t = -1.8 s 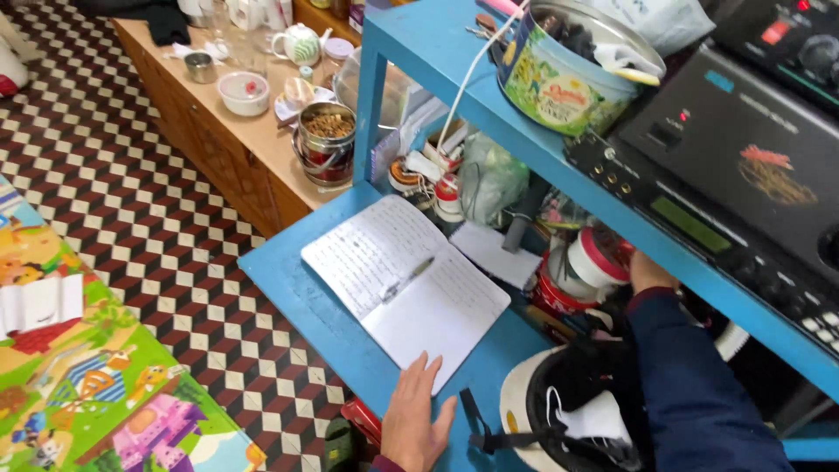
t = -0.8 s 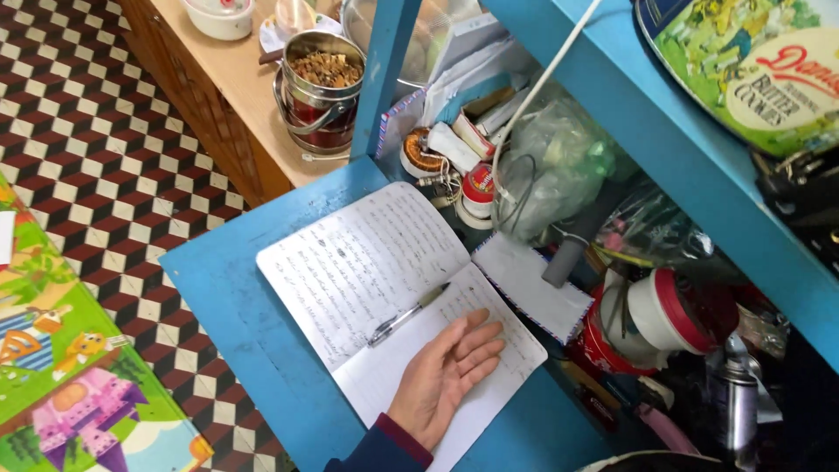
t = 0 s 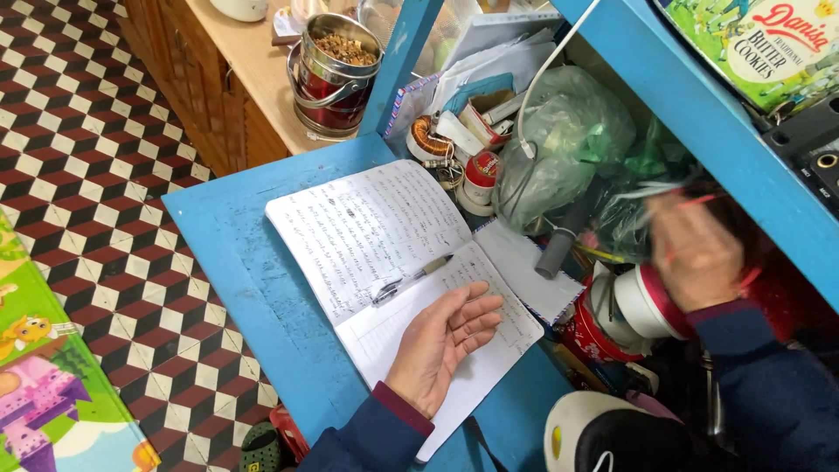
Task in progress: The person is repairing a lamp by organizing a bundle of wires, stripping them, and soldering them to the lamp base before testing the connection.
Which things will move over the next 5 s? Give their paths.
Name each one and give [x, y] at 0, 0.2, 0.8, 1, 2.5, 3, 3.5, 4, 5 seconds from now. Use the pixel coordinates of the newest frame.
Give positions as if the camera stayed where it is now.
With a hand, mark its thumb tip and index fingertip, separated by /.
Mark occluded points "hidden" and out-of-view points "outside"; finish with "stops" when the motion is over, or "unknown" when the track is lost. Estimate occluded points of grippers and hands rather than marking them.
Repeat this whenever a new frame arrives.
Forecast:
bundle of multicolored wire sleeves: [682, 203] [658, 240] [521, 394] [510, 434] outside hidden hidden hidden hidden
left hand: [458, 289]/[484, 287] [447, 289]/[476, 287] [434, 390]/[470, 362] [464, 446]/[474, 402] unknown
right hand: [668, 222]/[649, 197] [635, 244]/[602, 227] outside/[457, 464] outside outside outside outside unknown

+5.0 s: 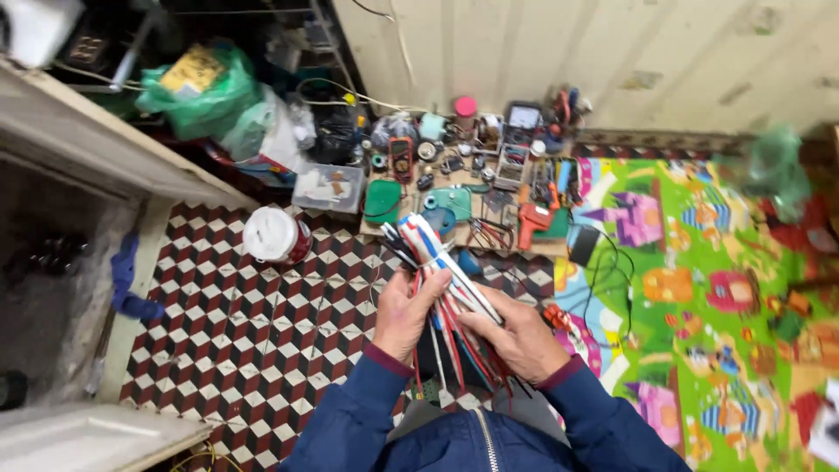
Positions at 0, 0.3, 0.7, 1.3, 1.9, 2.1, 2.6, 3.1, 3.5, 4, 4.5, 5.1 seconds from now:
bundle of multicolored wire sleeves: [443, 288] [446, 246] [478, 249] [550, 313] [592, 349] [609, 359] [639, 393] [647, 419] outside outside outside outside
left hand: [440, 278]/[437, 267] [465, 249]/[442, 230] [479, 226]/[472, 214] [559, 279]/[564, 265] [607, 327]/[611, 303] [626, 338]/[635, 315] [665, 383]/[652, 368] [674, 424]/[664, 394] outside outside outside outside/[673, 443]
right hand: [468, 322]/[460, 288] [473, 284]/[473, 249] [494, 307]/[524, 244] [558, 400]/[590, 356] [625, 449]/[641, 408] outside/[650, 425] outside outside outside outside outside outside

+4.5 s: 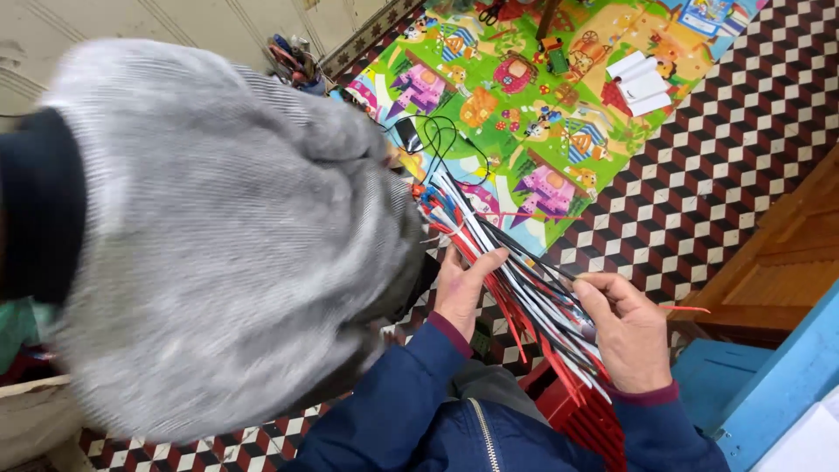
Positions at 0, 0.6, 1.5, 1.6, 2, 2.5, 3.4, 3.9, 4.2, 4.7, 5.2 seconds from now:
bundle of multicolored wire sleeves: [514, 278] [499, 260] [420, 270] [414, 264] [383, 209] [397, 163] [454, 169] [469, 230] [469, 237] [454, 243] [399, 282]
thin black heat-shrink tube: hidden hidden hidden hidden hidden hidden [493, 158] [513, 166] [525, 175] [490, 178] [503, 222]
left hand: [497, 257]/[486, 238] [489, 253]/[462, 226] [407, 260]/[403, 253] [406, 260]/[400, 250] [374, 209]/[375, 208] [380, 173]/[379, 168] [433, 165]/[433, 163] [469, 207]/[451, 199] [458, 213]/[450, 204] [428, 216]/[431, 211] [392, 277]/[394, 250]
right hand: [582, 290]/[574, 284] [571, 278]/[561, 267] [480, 288]/[484, 256] [458, 288]/[466, 256] [446, 210]/[438, 201] [465, 164]/[465, 163] [545, 190]/[559, 181] [558, 186]/[567, 185] [569, 204]/[588, 187] [531, 162]/[548, 156] [572, 169]/[557, 169]

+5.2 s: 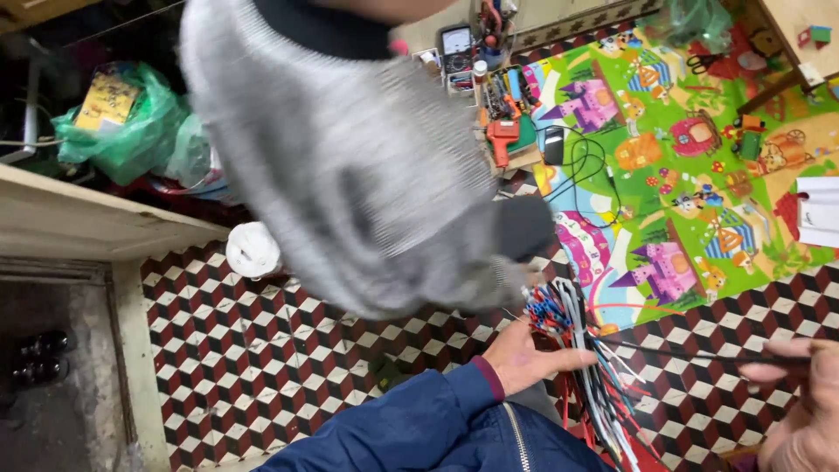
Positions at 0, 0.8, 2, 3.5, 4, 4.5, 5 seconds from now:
bundle of multicolored wire sleeves: [583, 367] [422, 347] [336, 320] [344, 342] [379, 321] [379, 297] [422, 251]
thin black heat-shrink tube: [701, 355] [387, 340] [384, 343] [403, 337] [436, 326] [441, 310] [516, 264]
left hand: [584, 362]/[584, 331] [390, 363]/[383, 381] [379, 357]/[385, 346] [391, 349]/[395, 339] [417, 338]/[422, 330] [426, 320]/[429, 313] [438, 247]/[439, 243]
right hand: [835, 359]/[801, 341] [416, 345]/[409, 329] [388, 346]/[391, 340] [414, 335]/[411, 334] [452, 337]/[445, 320] [454, 318]/[451, 308] [525, 276]/[518, 268]

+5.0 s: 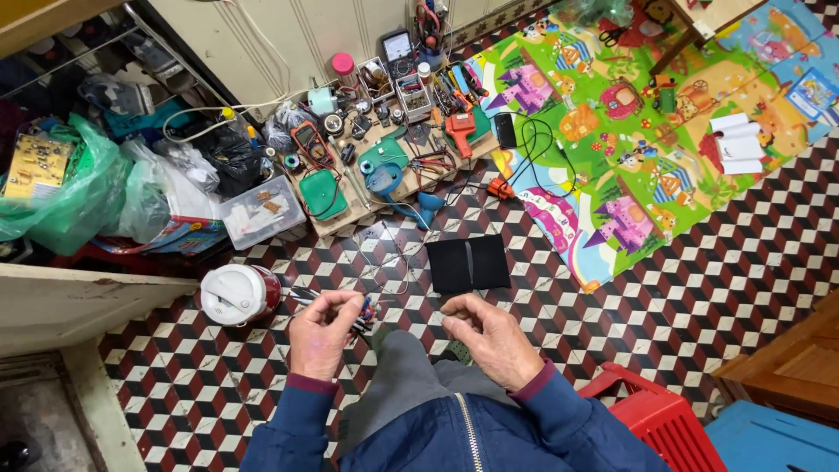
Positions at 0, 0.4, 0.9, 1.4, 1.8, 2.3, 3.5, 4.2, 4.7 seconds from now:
bundle of multicolored wire sleeves: [341, 312] [338, 277] [315, 203] [326, 168] [337, 132] [367, 174] [387, 203] stops
thin black heat-shrink tube: [439, 312] [438, 270] [457, 174] [498, 121] [488, 37] [459, 63] [432, 148] [453, 143] hidden
left hand: [358, 304]/[359, 299] [333, 253]/[332, 250] [320, 187]/[318, 185] [329, 153]/[327, 151] [334, 128]/[333, 130] [358, 170]/[354, 171] [392, 187]/[392, 186] [404, 190]/[403, 189] [403, 185]/[402, 184]
right hand: [449, 325]/[443, 315] [446, 279]/[441, 276] [462, 176]/[460, 171] [502, 118]/[505, 115] [491, 35]/[491, 34] [461, 58]/[461, 59] [438, 141]/[436, 140] [456, 135]/[457, 141] [435, 168]/[445, 158]

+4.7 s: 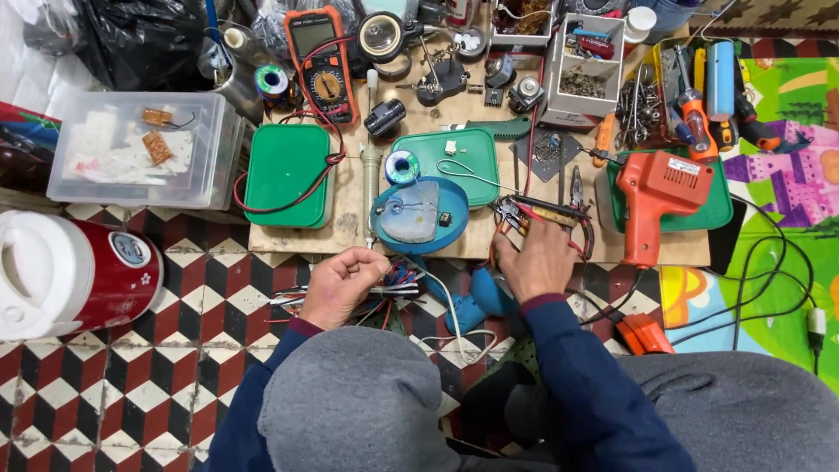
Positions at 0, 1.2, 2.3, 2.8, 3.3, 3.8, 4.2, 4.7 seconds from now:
thin black heat-shrink tube: hidden [413, 262] [408, 266] [411, 269] [406, 245] [374, 232] [392, 246] [442, 206]
orange-handled cutting pliers: [507, 227] [440, 292] [435, 294] [432, 301] [431, 296] [484, 221] [469, 217] hidden
left hand: [384, 268]/[384, 260] [409, 265]/[408, 256] [411, 272]/[407, 246] [415, 266]/[422, 260] [399, 249]/[412, 248] [373, 242]/[374, 228] [384, 250]/[384, 242] [386, 226]/[386, 193]
right hand: [496, 239]/[531, 229] [435, 308]/[436, 271] [426, 298]/[431, 276] [423, 300]/[432, 290] [418, 304]/[434, 308] [503, 203]/[515, 188] [401, 247]/[399, 236] [443, 209]/[444, 208]

